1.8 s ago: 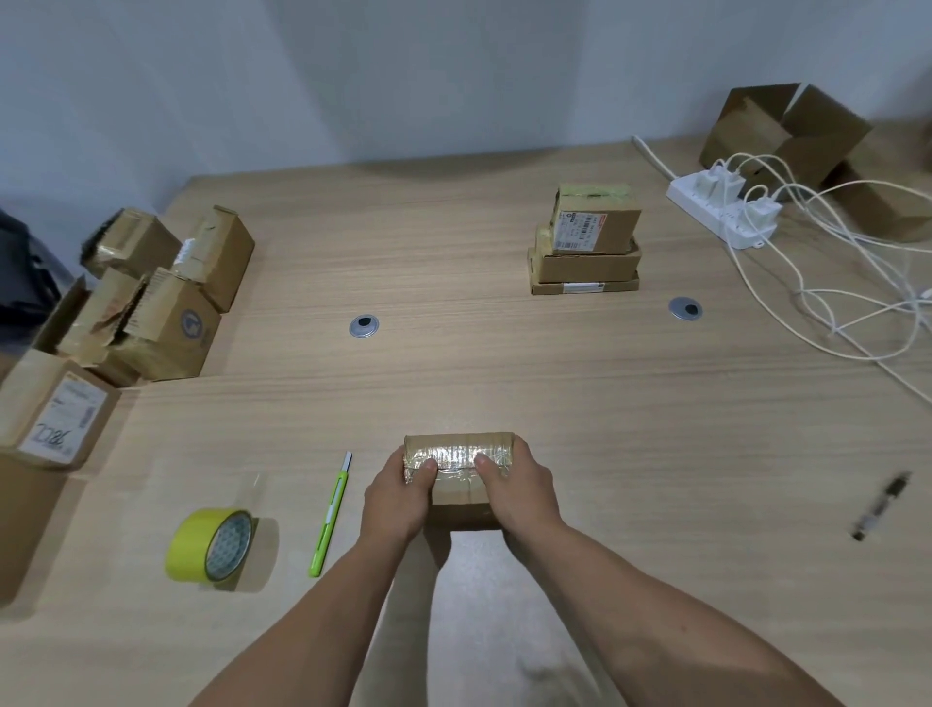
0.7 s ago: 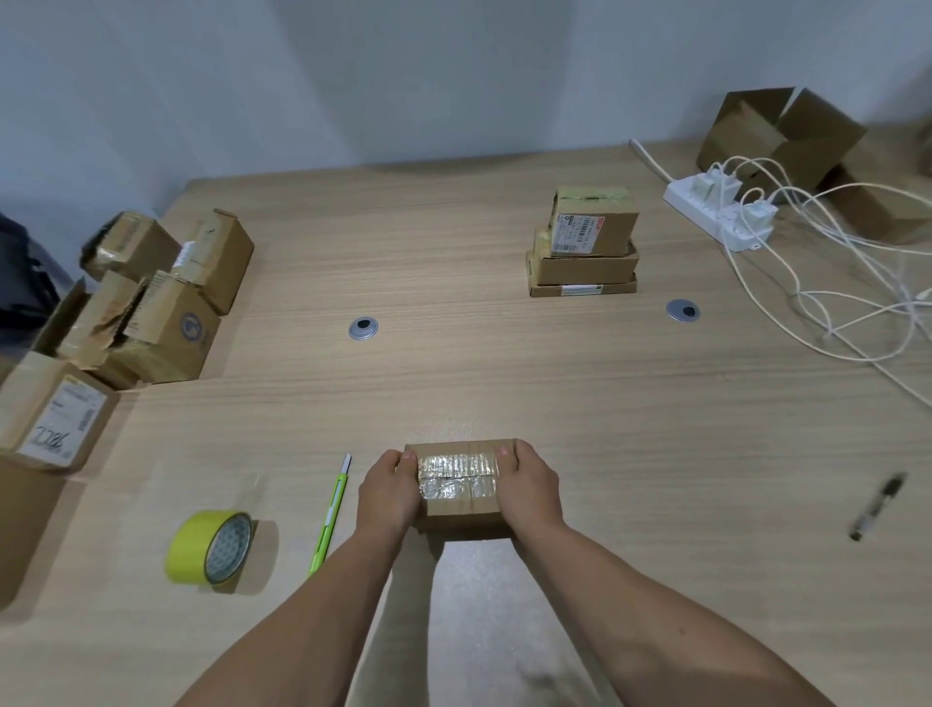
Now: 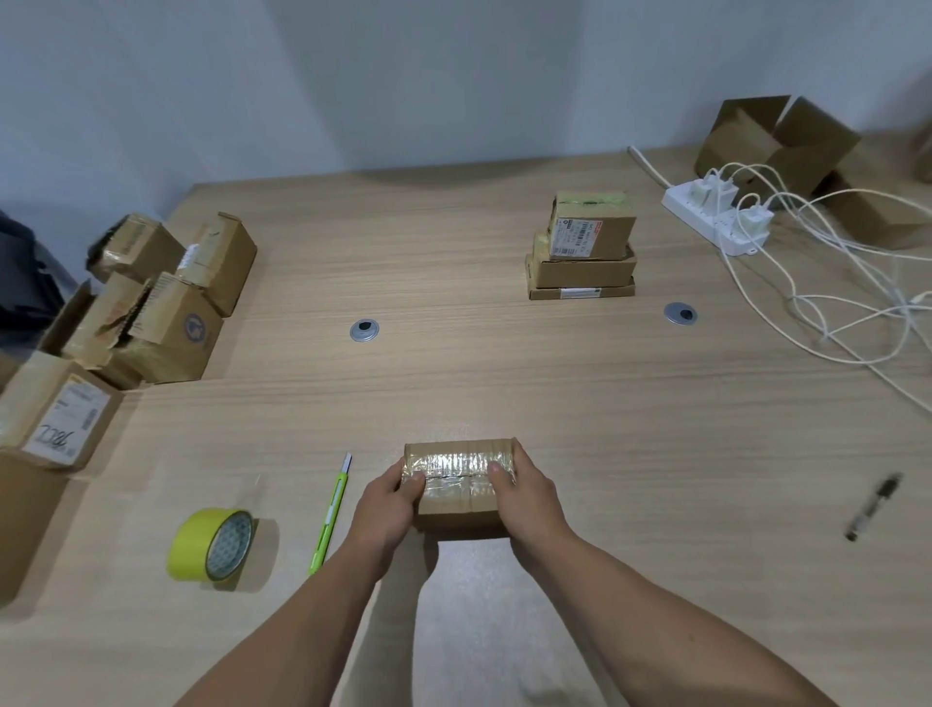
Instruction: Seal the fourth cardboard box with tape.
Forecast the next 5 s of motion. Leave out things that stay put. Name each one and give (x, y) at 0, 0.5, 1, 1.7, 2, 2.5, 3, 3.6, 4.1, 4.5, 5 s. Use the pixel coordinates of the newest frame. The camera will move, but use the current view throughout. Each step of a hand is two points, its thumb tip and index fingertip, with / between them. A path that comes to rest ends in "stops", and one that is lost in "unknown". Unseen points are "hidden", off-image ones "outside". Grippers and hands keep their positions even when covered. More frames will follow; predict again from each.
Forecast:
small taped cardboard box: (460, 485) (454, 479) (462, 456) (459, 467) (469, 468) (453, 486) (430, 471) (494, 467) (577, 448) (611, 419) (597, 349)
left hand: (418, 476)/(433, 465) (397, 474)/(420, 464) (404, 449)/(402, 430) (423, 440)/(444, 444) (412, 443)/(444, 451) (382, 472)/(407, 478) (363, 458)/(395, 473) (425, 445)/(457, 468) (527, 415)/(548, 440) (566, 387)/(580, 406) (563, 316)/(569, 338)
right hand: (491, 458)/(505, 436) (520, 443)/(522, 431) (491, 418)/(489, 417) (484, 430)/(488, 440) (516, 428)/(502, 443) (521, 455)/(508, 463) (492, 444)/(466, 456) (560, 441)/(539, 442) (650, 426)/(626, 426) (688, 396)/(658, 399) (662, 325)/(635, 335)

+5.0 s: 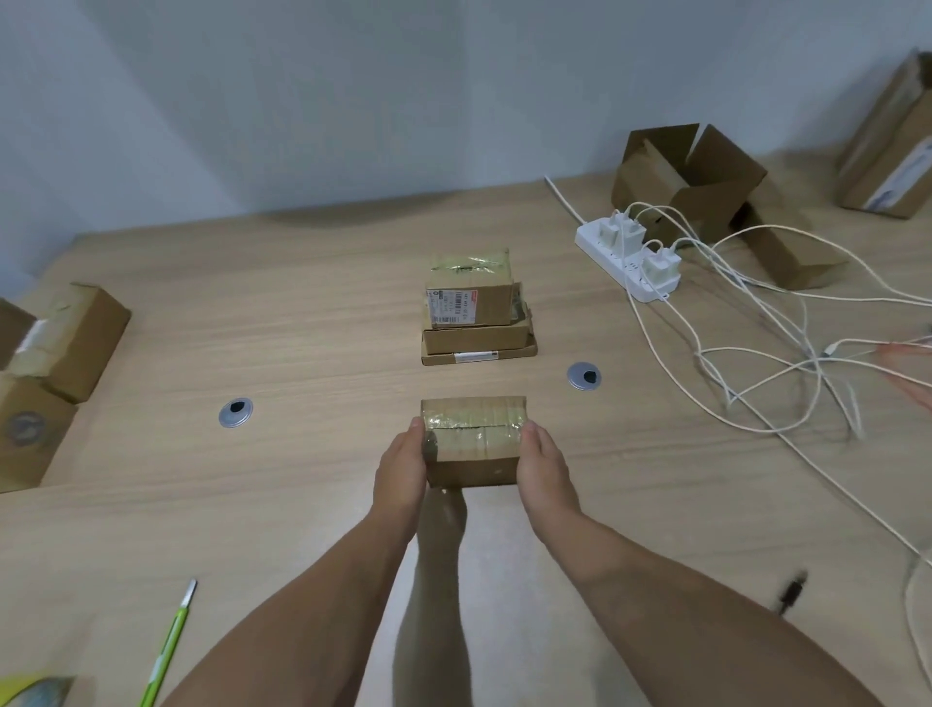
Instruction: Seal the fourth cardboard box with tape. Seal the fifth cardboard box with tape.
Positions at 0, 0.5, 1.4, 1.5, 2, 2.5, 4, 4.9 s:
small taped cardboard box: (473, 440) (471, 380) (477, 375) stops
left hand: (417, 417)/(440, 430) (421, 356)/(438, 370) (379, 466)/(382, 464) (357, 506)/(365, 503) (188, 689)/(202, 665) outside outside outside
right hand: (532, 420)/(518, 419) (520, 364)/(509, 365) (468, 461)/(466, 468) (440, 491)/(438, 498) (288, 624)/(294, 628) outside outside outside

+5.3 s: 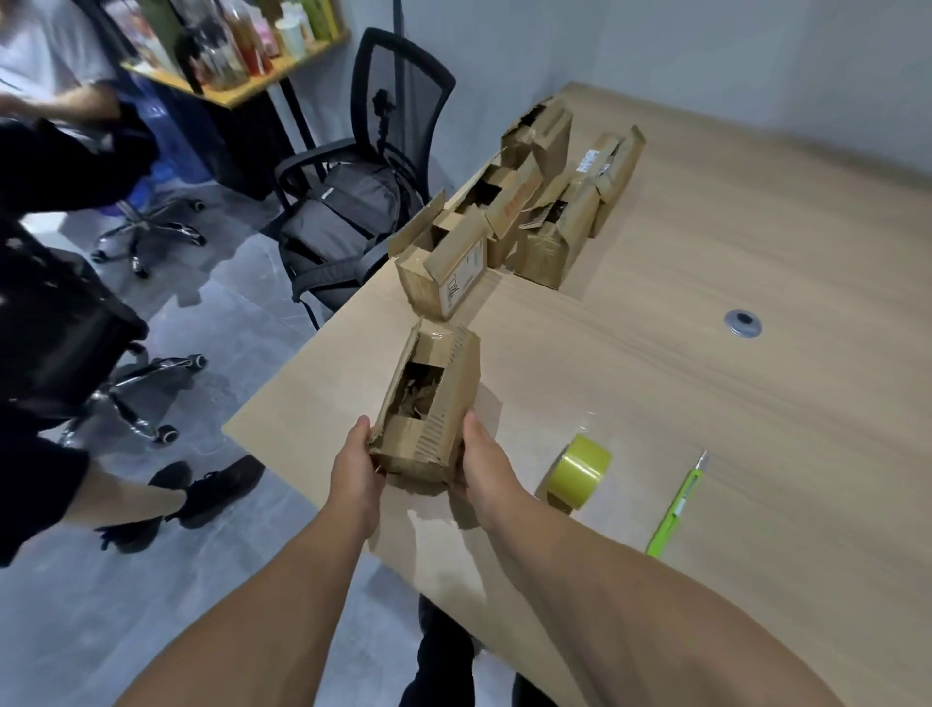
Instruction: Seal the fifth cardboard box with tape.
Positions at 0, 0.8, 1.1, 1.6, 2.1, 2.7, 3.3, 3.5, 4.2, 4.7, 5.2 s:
long worn cardboard box: (428, 404) (457, 543) (462, 624) (629, 689) (776, 620) (811, 574) (808, 569) (811, 570) (817, 584) (814, 580) (819, 573)
left hand: (371, 418)/(399, 424) (395, 568)/(422, 583) (396, 650)/(424, 681) (560, 690)/outside (720, 612)/(759, 650) (751, 555)/(789, 595) (831, 442)/(845, 481) (804, 439)/(822, 476) (722, 512)/(758, 522) (734, 503)/(756, 509) (624, 540)/(631, 556)
right hand: (466, 409)/(442, 417) (503, 542)/(465, 545) (519, 627)/(490, 608) outside/(640, 680) (839, 644)/(767, 620) (862, 602)/(813, 587) (886, 659)/(818, 631) (906, 647)/(829, 626) outside/(893, 599) outside/(908, 615) (725, 629)/(717, 636)

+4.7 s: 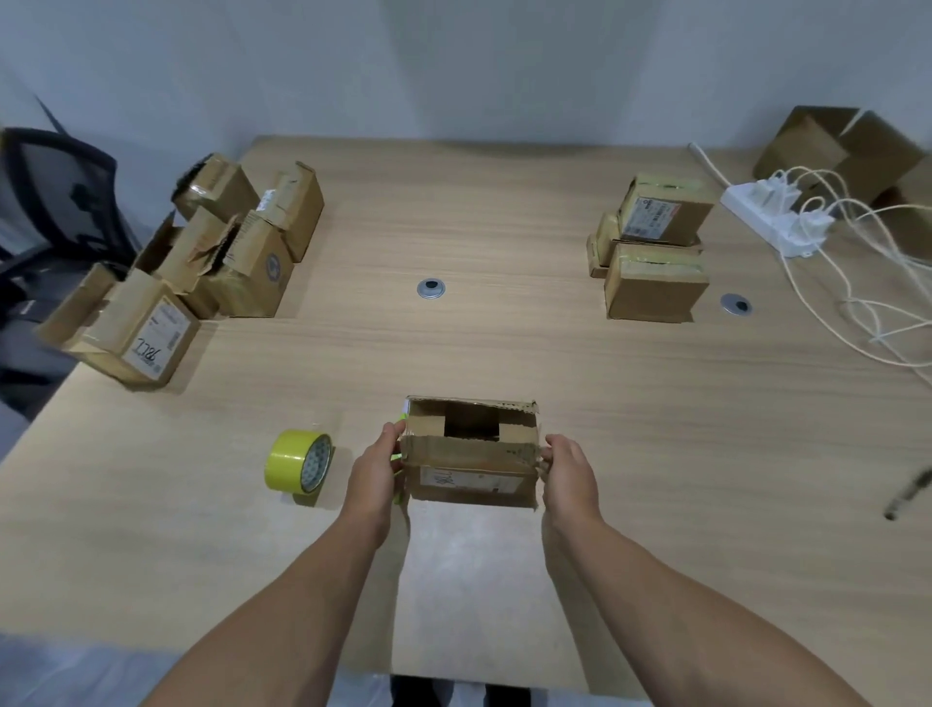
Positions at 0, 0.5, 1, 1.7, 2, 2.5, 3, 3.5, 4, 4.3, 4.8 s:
long worn cardboard box: (470, 452) (479, 446) (479, 446) (479, 446) (479, 446) (479, 446) (464, 456) (470, 455) (475, 472) (482, 471) (492, 480)
yellow tape roll: (299, 462) (299, 462) (299, 462) (309, 469) (311, 481) (304, 437) (350, 410) (390, 422) (468, 442) (470, 440) (501, 447)
left hand: (390, 424)/(413, 421) (338, 497)/(346, 507) (247, 447)/(262, 464) (305, 428)/(310, 441) (300, 446)/(297, 444) (301, 395)/(299, 392) (364, 362)/(366, 358) (437, 390)/(443, 397) (522, 414)/(524, 421) (528, 416)/(529, 423) (553, 424)/(552, 429)
right hand: (553, 443)/(536, 444) (440, 522)/(432, 531) (336, 455)/(334, 476) (326, 434)/(327, 438) (319, 436)/(315, 434) (320, 389)/(313, 373) (441, 393)/(438, 368) (496, 435)/(503, 436) (538, 442)/(520, 439) (540, 442)/(560, 404) (571, 423)/(557, 435)

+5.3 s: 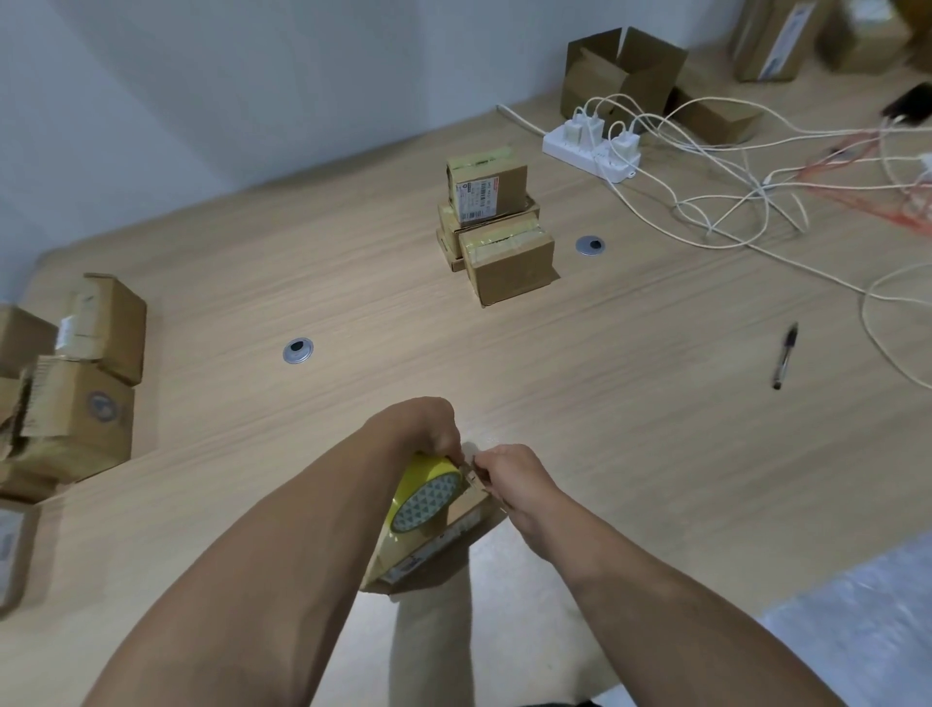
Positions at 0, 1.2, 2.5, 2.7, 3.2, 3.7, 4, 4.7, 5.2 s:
yellow tape roll: (427, 493) (413, 497) (373, 525) (357, 527) (307, 565) (291, 598) (297, 602) (307, 604) (312, 603)
left hand: (465, 457)/(443, 446) (436, 443)/(420, 464) (382, 498)/(373, 525) (361, 506)/(347, 530) (326, 525)/(316, 551) (324, 548)/(296, 581) (328, 551)/(306, 584) (338, 560)/(313, 596) (338, 562)/(325, 593)
right hand: (481, 462)/(475, 476) (462, 451)/(459, 460) (406, 455)/(399, 464) (409, 456)/(409, 474) (415, 457)/(414, 474) (417, 459)/(412, 476) (420, 458)/(413, 471) (403, 459)/(410, 470) (374, 486)/(399, 467)

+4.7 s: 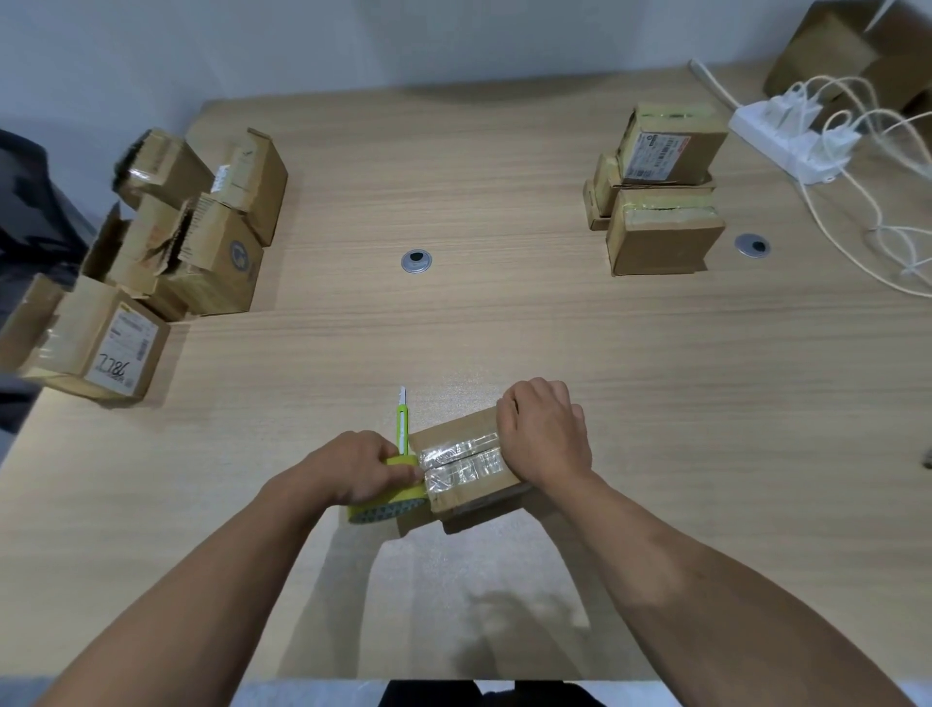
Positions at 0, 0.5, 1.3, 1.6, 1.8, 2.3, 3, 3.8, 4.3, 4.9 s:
long worn cardboard box: (482, 464) (481, 464) (512, 432) (496, 425) (501, 428) (542, 432) (529, 429) (522, 424) (510, 430) (511, 415)
yellow tape roll: (386, 491) (392, 492) (429, 415) (462, 377) (503, 371) (577, 375) (573, 372) (530, 353) (512, 366) (424, 363)
left hand: (422, 464)/(392, 487) (422, 466)/(405, 489) (426, 394)/(417, 411) (455, 350)/(453, 367) (495, 343)/(485, 362) (583, 348)/(552, 376) (596, 350)/(556, 372) (559, 331)/(526, 346) (549, 349)/(506, 359) (479, 360)/(438, 354)
right hand: (508, 396)/(507, 408) (476, 411)/(496, 402) (562, 368)/(553, 398) (561, 378)/(542, 401) (570, 381)/(555, 408) (577, 334)/(560, 357) (567, 376)/(560, 378) (570, 345)/(568, 379) (554, 337)/(549, 376) (556, 343)/(554, 379)

